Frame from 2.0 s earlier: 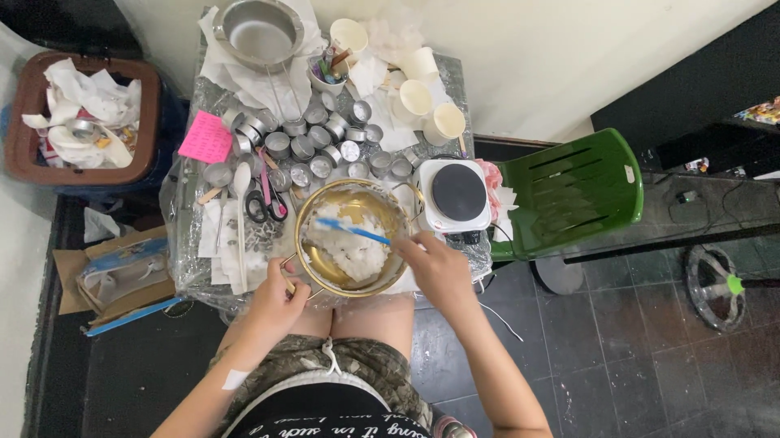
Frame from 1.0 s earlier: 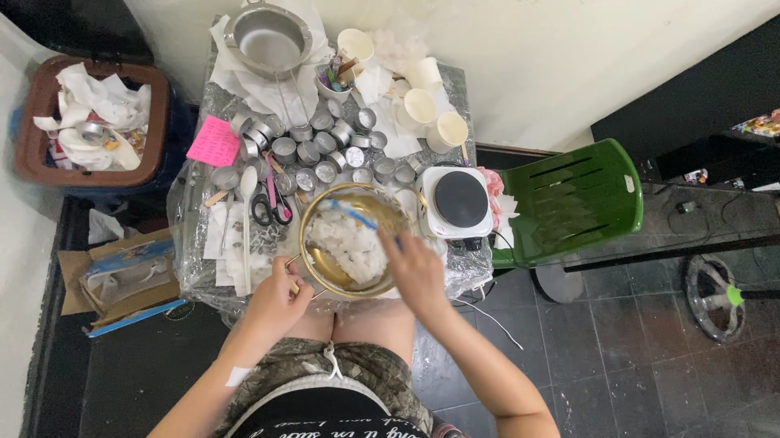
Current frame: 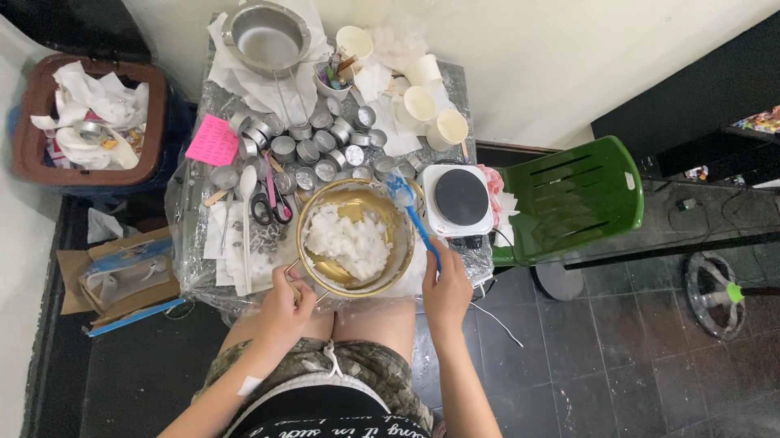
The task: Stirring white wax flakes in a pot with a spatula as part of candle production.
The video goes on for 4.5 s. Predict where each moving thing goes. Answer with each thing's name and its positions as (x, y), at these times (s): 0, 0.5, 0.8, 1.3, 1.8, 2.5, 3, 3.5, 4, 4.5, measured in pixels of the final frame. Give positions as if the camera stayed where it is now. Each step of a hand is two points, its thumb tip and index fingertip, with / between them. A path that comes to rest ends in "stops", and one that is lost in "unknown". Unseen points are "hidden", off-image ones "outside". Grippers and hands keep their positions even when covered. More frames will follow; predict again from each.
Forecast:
blue spatula: (416, 220) (380, 235) (416, 234) (411, 213) (411, 258) (358, 281) (370, 254) (370, 253) (406, 259) (382, 262)
left hand: (308, 287)/(294, 273) (308, 287)/(293, 272) (306, 284)/(292, 268) (307, 275)/(299, 263) (293, 256)/(290, 252) (306, 261)/(297, 258) (298, 269)/(289, 266) (287, 255)/(299, 264) stops
right hand: (431, 252)/(433, 240) (404, 261)/(402, 249) (442, 265)/(440, 252) (445, 231)/(430, 215) (436, 239)/(432, 240) (374, 296)/(365, 293) (400, 275)/(387, 279) (387, 274)/(387, 265) (427, 270)/(426, 265) (402, 264)/(404, 261)

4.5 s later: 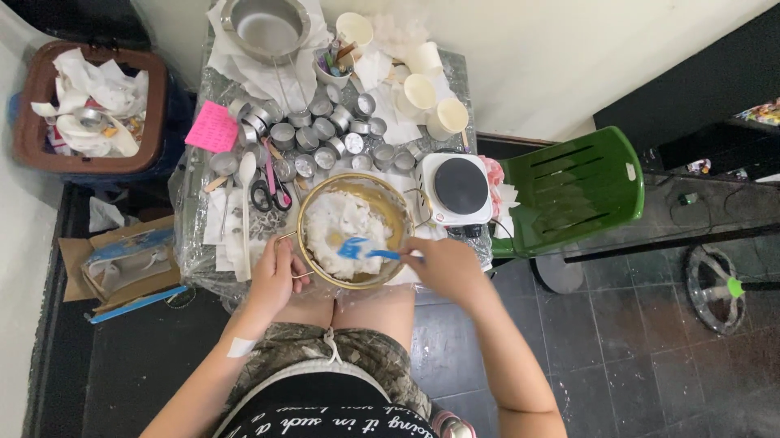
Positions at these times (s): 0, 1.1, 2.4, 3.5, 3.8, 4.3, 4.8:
blue spatula: (381, 253) (390, 276) (390, 247) (423, 213) (419, 215) (409, 221) (409, 224)
left hand: (286, 242)/(297, 250) (293, 244)/(299, 239) (294, 252)/(298, 250) (277, 268)/(287, 273) stops
right hand: (402, 255)/(404, 252) (398, 280)/(395, 276) (399, 258)/(405, 251) (433, 234)/(440, 226) (430, 235)/(437, 227) (423, 240)/(429, 231) (429, 244)/(433, 238)

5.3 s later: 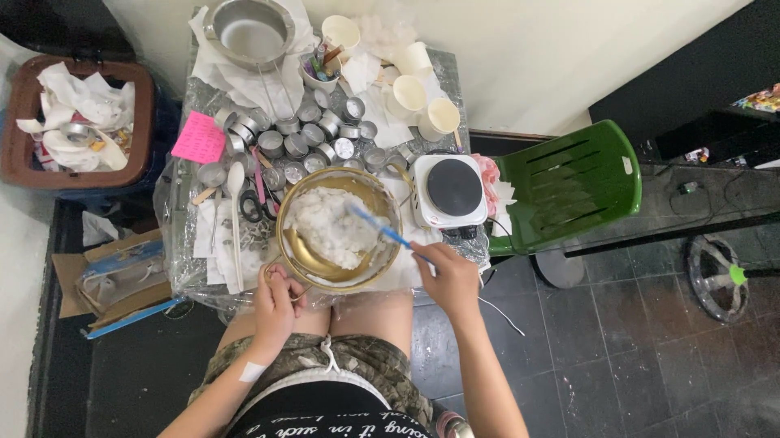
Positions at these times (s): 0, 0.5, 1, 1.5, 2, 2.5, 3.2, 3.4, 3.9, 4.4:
gold metal pot: (339, 229) (346, 227) (347, 230) stops
blue spatula: (391, 234) (405, 224) (359, 248) (366, 234) (379, 230) (353, 255) (404, 262) (401, 277) (385, 244) (379, 246)
left hand: (279, 273)/(287, 278) (283, 261)/(293, 263) (280, 252)/(290, 256) (284, 249)/(294, 250) (283, 249)/(293, 252) (285, 253)/(294, 261) (307, 273)/(320, 286) (301, 270)/(312, 287) (306, 277)/(315, 293) (308, 278)/(315, 294)
right hand: (420, 253)/(420, 243) (424, 249)/(426, 235) (387, 264)/(378, 255) (375, 251)/(375, 249) (392, 244)/(390, 243) (366, 259)/(376, 260) (422, 273)/(427, 267) (414, 279)/(418, 274) (403, 260)/(409, 250) (394, 256)/(396, 254)

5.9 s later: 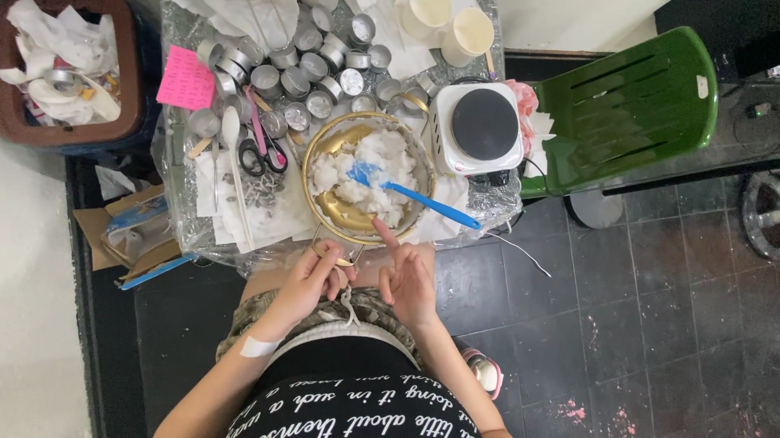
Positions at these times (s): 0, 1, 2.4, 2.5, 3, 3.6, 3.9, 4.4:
left hand: (334, 250)/(343, 257) (320, 242)/(329, 250) (327, 246)/(346, 257) stops
right hand: (422, 250)/(401, 267) (449, 212)/(445, 208) (438, 208)/(441, 180) (444, 199)/(453, 175) (396, 254)/(397, 217) (418, 272)/(423, 240) (449, 250)/(426, 238) (404, 215)/(398, 208)

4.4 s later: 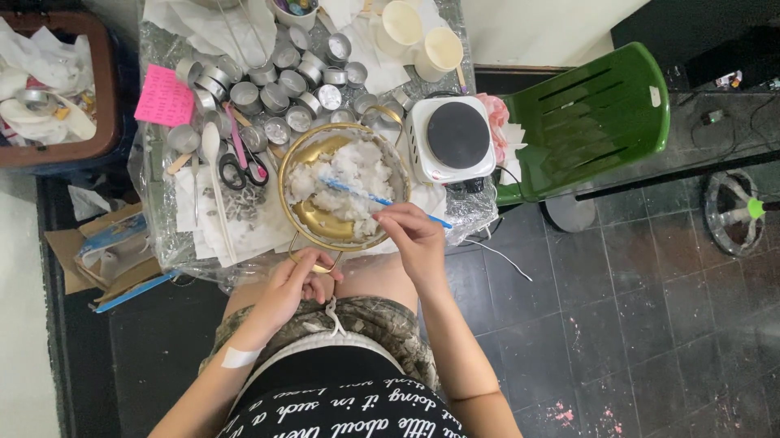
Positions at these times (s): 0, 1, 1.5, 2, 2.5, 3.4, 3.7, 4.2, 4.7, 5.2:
blue spatula: (386, 203) (388, 203) (387, 198) (437, 216) (423, 230) (392, 194) (375, 196) (386, 188) stops
thin metal scraper tool: (195, 197) (195, 197) (195, 197) (195, 197) (195, 197) (195, 197) (195, 197) (187, 200) (401, 252) (409, 225)
left hand: (311, 254)/(328, 264) (311, 254)/(328, 266) (310, 255)/(328, 266) (309, 252)/(328, 267) (309, 248)/(330, 268) (315, 254)/(333, 268) (230, 241)/(227, 251) (177, 223)/(176, 225) (381, 292)/(380, 282) (304, 256)/(321, 258)
right hand: (383, 221)/(377, 214) (432, 227)/(437, 215) (414, 218)/(425, 209) (465, 244)/(465, 230) (447, 262)/(448, 253) (423, 214)/(434, 202) (424, 202)/(435, 202) (420, 238)/(423, 212) (391, 258)/(375, 249) (407, 237)/(412, 238)

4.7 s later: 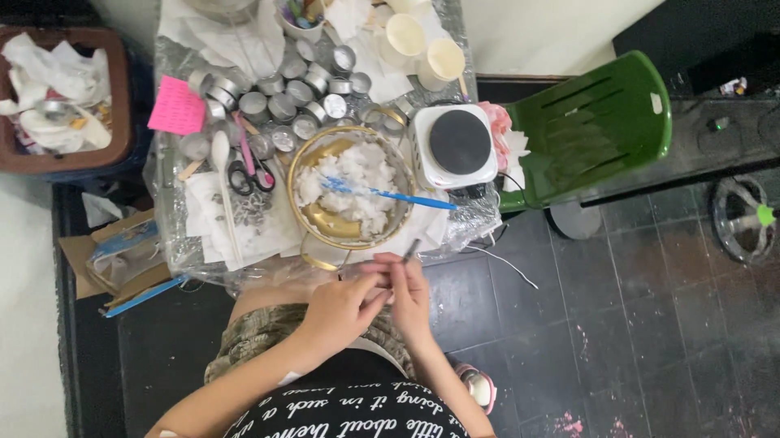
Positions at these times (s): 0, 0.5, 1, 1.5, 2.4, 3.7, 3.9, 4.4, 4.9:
thin metal scraper tool: (406, 258) (413, 231) (408, 230) (377, 256) (440, 243) (383, 258) (391, 259) (412, 251) (418, 244)
left hand: (386, 297)/(385, 288) (311, 262)/(327, 264) (308, 257)/(323, 264) (309, 257)/(325, 264) (312, 260)/(325, 265) (323, 263)/(341, 273) (331, 267)/(350, 274) (321, 265)/(334, 272) (320, 264)/(335, 271)
right hand: (396, 264)/(380, 255) (412, 243)/(417, 244) (406, 240)/(411, 242) (380, 264)/(383, 265) (432, 232)/(433, 228) (394, 267)/(392, 262) (387, 263)/(389, 257) (409, 247)/(412, 251) (421, 248)/(423, 249)

